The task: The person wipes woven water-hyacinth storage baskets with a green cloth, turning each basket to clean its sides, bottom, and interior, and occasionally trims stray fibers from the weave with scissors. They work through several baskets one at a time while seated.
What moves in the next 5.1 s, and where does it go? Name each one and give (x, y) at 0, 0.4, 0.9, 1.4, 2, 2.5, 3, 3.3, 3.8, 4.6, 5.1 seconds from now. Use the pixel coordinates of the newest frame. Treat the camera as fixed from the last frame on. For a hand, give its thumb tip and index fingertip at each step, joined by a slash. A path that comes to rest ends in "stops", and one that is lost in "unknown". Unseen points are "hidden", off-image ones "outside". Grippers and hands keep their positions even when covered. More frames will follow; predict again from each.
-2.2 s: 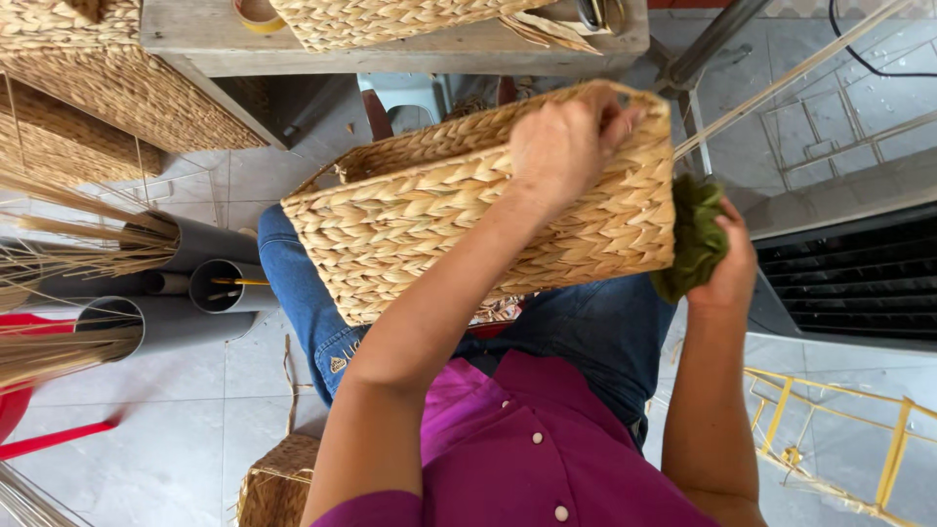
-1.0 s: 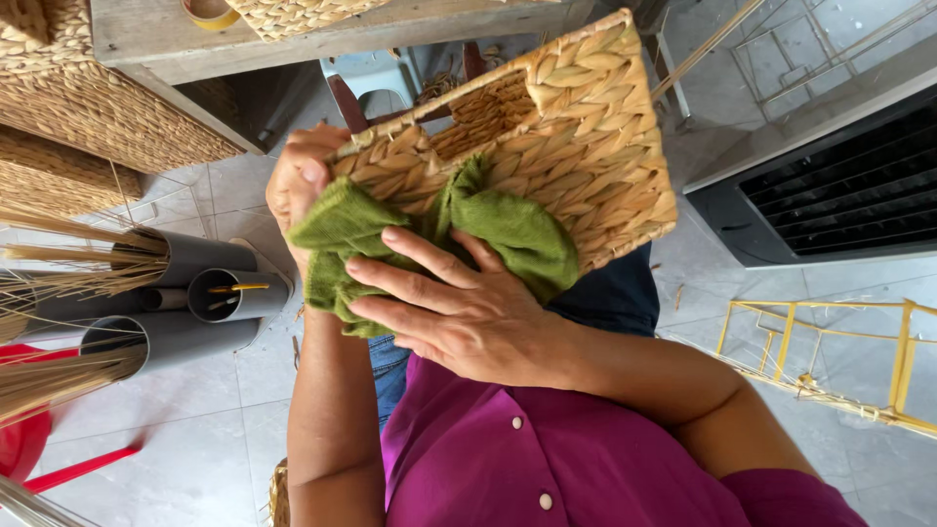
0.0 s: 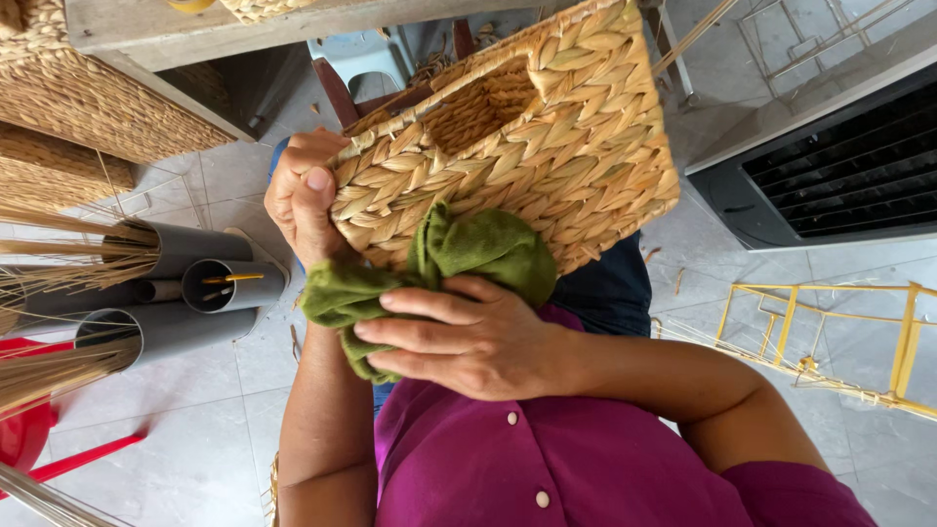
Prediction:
woven basket with slot handles: (505, 154) (492, 187) (494, 184) (500, 192) (496, 199) (494, 198) (493, 196) (490, 195) (492, 193) (521, 161) (501, 180)
green cloth: (432, 278) (633, 117) (634, 130) (634, 150) (632, 163) (630, 164) (628, 162) (626, 162) (624, 160) (477, 236) (611, 193)
left hand: (317, 173)/(344, 185) (341, 170)/(359, 178) (479, 155)/(513, 115) (479, 171)/(487, 158) (494, 184)/(476, 164) (489, 169)/(495, 138) (495, 167)/(481, 159) (484, 165)/(476, 156) (494, 161)/(484, 148) (441, 107)/(453, 98) (450, 102)/(464, 100)
right hand: (409, 360)/(379, 355) (621, 168)/(619, 132) (663, 171)/(677, 134) (667, 195)/(680, 163) (660, 204)/(674, 172) (659, 205)/(674, 176) (658, 205)/(673, 169) (655, 204)/(668, 169) (655, 201)/(669, 169) (435, 334)/(408, 299) (546, 257)/(548, 234)

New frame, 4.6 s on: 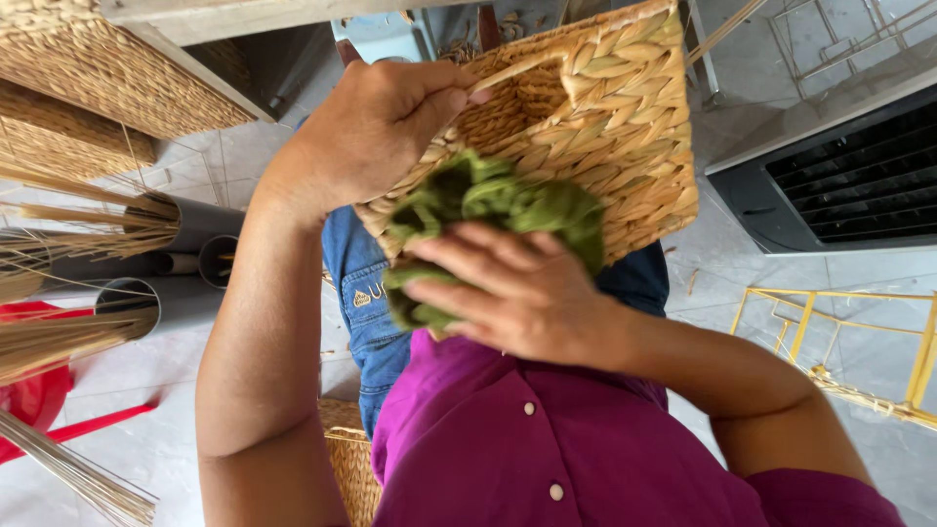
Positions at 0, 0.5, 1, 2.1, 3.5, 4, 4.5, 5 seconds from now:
woven basket with slot handles: (542, 154) (522, 170) (538, 170) (491, 212) (527, 241) (524, 234) (537, 213) (500, 215)
green cloth: (490, 227) (626, 191) (576, 223) (653, 195) outside hidden hidden hidden
metal scissors: hidden hidden hidden hidden outside outside (659, 56) (765, 227)
left hand: (467, 96)/(478, 88) (475, 91)/(488, 91) (475, 104)/(490, 95) (437, 114)/(441, 111) (361, 163)/(368, 164) (354, 153)/(363, 152) (355, 131)/(357, 126) (312, 236)/(307, 235)
right hand: (446, 319)/(422, 282) (559, 250)/(563, 227) (513, 268)/(494, 251) (678, 151)/(667, 128) unknown

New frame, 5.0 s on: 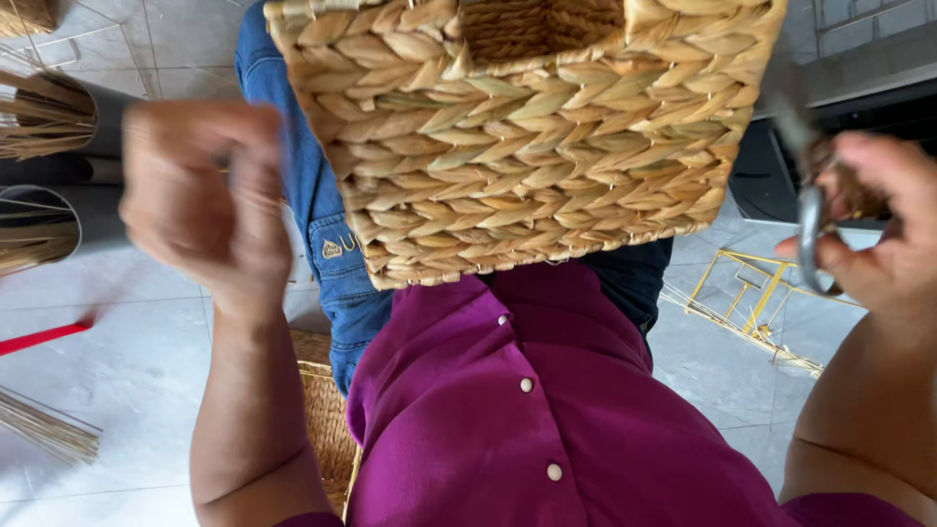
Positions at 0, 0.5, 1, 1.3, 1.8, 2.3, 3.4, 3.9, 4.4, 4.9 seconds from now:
woven basket with slot handles: (527, 132) (528, 123) (527, 126) (527, 121) (518, 138) (518, 131) (530, 118) (541, 111) (551, 101) (537, 115)
metal scissors: (813, 176) (681, 240) (656, 231) (648, 238) (770, 174) (740, 227) (682, 249) (743, 178) (737, 163) (889, 75)
left hand: (277, 135)/(270, 134) (510, 210)/(527, 174) (514, 198)/(507, 177) (514, 194)/(509, 174) (525, 338)/(537, 326) (542, 254)/(585, 222) (607, 268)/(606, 261) (508, 281)/(548, 234) (495, 301)/(539, 263) (366, 244)/(326, 196)
right hand: (788, 239)/(834, 166) (700, 284)/(705, 214) (684, 275)/(675, 207) (667, 275)/(656, 219) (768, 209)/(800, 142) (740, 260)/(764, 200) (699, 273)/(695, 220) (737, 198)/(771, 147) (736, 182)/(764, 129) (840, 111)/(886, 39)

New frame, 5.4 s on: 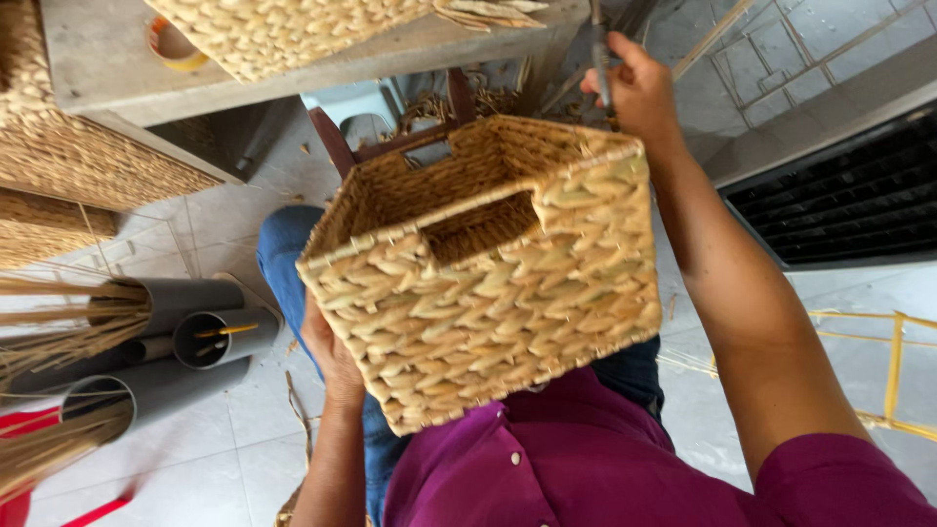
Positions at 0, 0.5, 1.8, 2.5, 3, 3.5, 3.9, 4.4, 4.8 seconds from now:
woven basket with slot handles: (483, 278) (500, 276) (446, 261) (446, 261) (450, 230) (463, 197) (467, 184) (490, 203) (491, 224)
green cloth: hidden outside outside outside outside (697, 260) (745, 138) (333, 308) (600, 193)
metal scissors: (600, 56) outside outside outside outside outside outside hidden hidden
large woven basket: (286, 29) (286, 29) outside outside (241, 85) stops
left hand: (341, 300)/(335, 268) (349, 271)/(342, 248) (344, 46)/outside (360, 11)/outside (183, 37)/outside (664, 372)/(669, 280) (372, 256)/(309, 205) (385, 324)/(352, 273) (387, 312)/(330, 256)
right hand: (590, 69)/(603, 28) outside (468, 59)/(466, 53) (474, 39)/(468, 33) (530, 42)/(519, 33) (692, 303)/(785, 168) (705, 187)/(794, 97) (352, 351)/(312, 320) (606, 211)/(584, 181)

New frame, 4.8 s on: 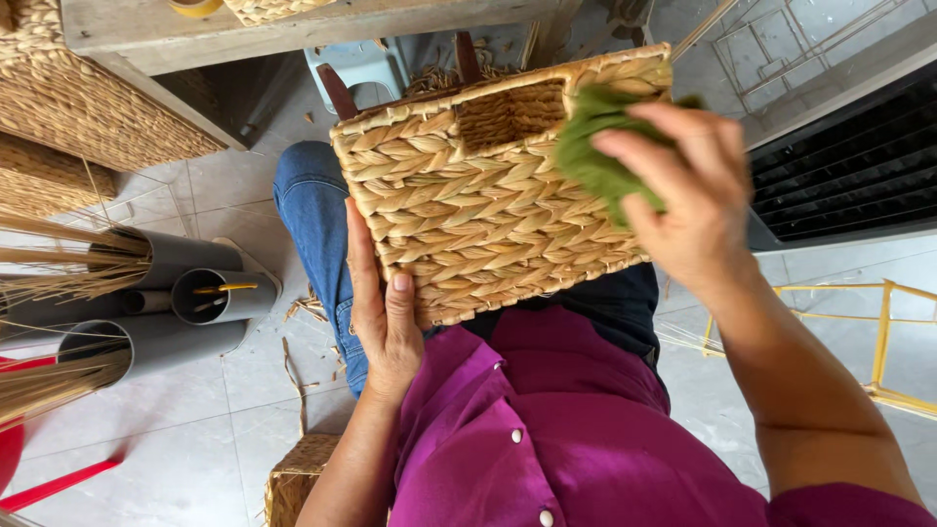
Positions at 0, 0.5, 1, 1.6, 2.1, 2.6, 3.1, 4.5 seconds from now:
woven basket with slot handles: (505, 183) (492, 178) (505, 186) (511, 170) (505, 161) (508, 183) (521, 160) (481, 168)
green cloth: (615, 146) (376, 280) (626, 222) (558, 205) (444, 231) (670, 100) (355, 207) (738, 238)
left hand: (400, 269)/(345, 213) (335, 244)/(334, 191) (384, 275)/(350, 215) (411, 269)/(361, 209) (385, 287)/(354, 232) (401, 288)/(364, 219) (423, 279)/(394, 236) (374, 271)/(341, 204)
right hand: (615, 178)/(597, 143) (395, 336)/(361, 332) (624, 259)/(607, 230) (567, 233)/(534, 227) (434, 284)/(407, 271) (672, 131)/(657, 88) (349, 275)/(302, 256) (767, 227)/(776, 196)

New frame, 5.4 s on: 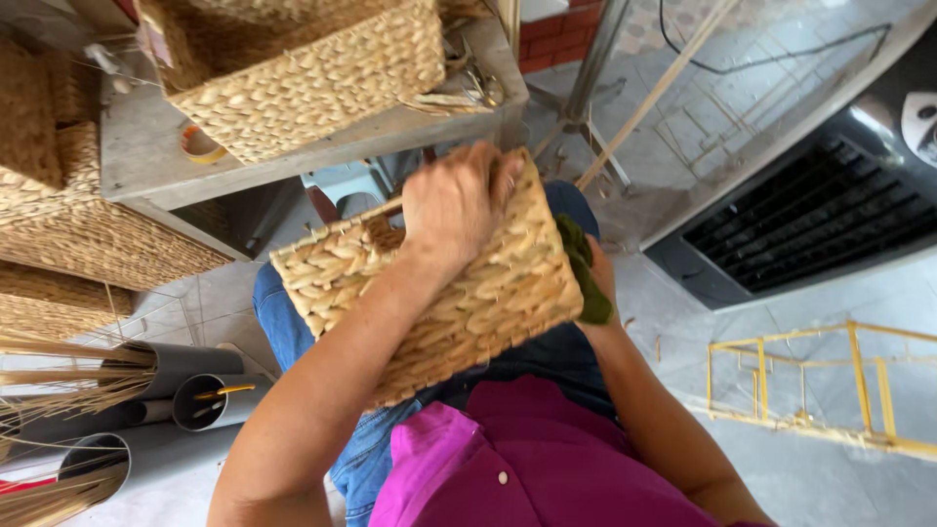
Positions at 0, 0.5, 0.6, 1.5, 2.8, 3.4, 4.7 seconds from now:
woven basket with slot handles: (432, 278) (412, 288) (405, 270) (450, 243) (428, 251) (422, 250) (406, 266)
green cloth: (583, 271) (601, 241) (636, 253) (324, 283) (442, 208) (309, 354) (412, 289)
left hand: (519, 159)/(490, 168) (234, 228)/(251, 240) (182, 237)/(222, 259) (266, 247)/(294, 240) (256, 249)/(289, 241) (235, 250)/(271, 240) (227, 258)/(263, 247)
right hand: (564, 247)/(558, 228) (622, 220)/(599, 210) (645, 214)/(617, 200) (358, 342)/(332, 299) (480, 228)/(451, 216) (341, 397)/(312, 375) (429, 299)/(429, 287)

